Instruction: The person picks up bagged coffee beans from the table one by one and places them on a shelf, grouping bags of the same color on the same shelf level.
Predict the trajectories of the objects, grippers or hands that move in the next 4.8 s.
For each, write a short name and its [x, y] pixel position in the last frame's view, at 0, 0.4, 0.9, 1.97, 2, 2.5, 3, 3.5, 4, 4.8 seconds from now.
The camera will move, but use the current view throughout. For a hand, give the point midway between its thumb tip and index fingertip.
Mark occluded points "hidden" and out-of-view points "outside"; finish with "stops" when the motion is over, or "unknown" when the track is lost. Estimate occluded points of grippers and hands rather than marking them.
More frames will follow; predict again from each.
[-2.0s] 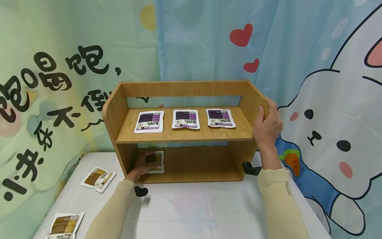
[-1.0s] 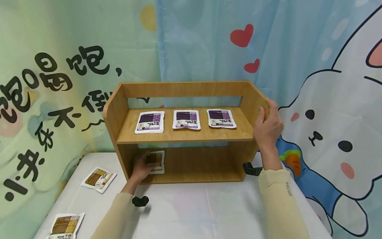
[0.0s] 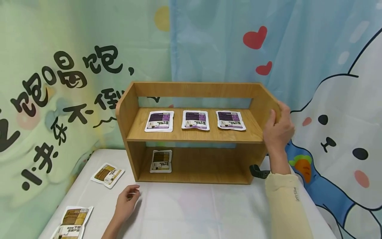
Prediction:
brown and white coffee bag: [108, 175] [108, 175] [108, 175] [109, 172] [108, 172] [109, 173] [110, 180] [121, 185] [132, 189] [162, 184]
left hand: [156, 184] [134, 181] [124, 174] [129, 166] [130, 166] [130, 168] [131, 175] [143, 181] [152, 184] [181, 179]

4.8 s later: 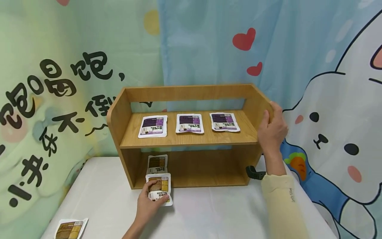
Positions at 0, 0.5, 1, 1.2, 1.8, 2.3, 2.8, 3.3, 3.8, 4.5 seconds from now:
brown and white coffee bag: [159, 189] [173, 179] [184, 170] [184, 167] [184, 164] [188, 164] stops
left hand: [177, 183] [189, 173] [199, 165] [200, 162] [200, 159] [205, 160] [204, 161] [205, 161] [202, 162] [171, 178]

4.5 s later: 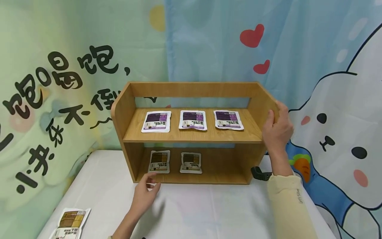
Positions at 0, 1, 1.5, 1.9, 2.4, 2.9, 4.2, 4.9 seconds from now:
brown and white coffee bag: [70, 225] [71, 224] [84, 215] [93, 208] [104, 200] [121, 196] [136, 209] [143, 210]
left hand: [173, 174] [89, 209] unknown

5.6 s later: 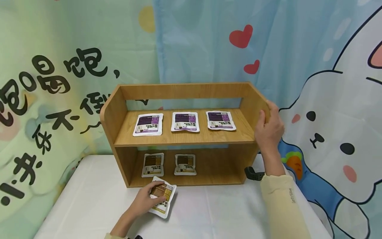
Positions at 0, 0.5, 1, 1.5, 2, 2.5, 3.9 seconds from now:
brown and white coffee bag: [161, 197] [176, 180] [191, 169] [204, 165] [213, 160] [214, 161] [214, 165]
left hand: [180, 184] [193, 169] [208, 159] [219, 153] [226, 150] [227, 152] [225, 154]

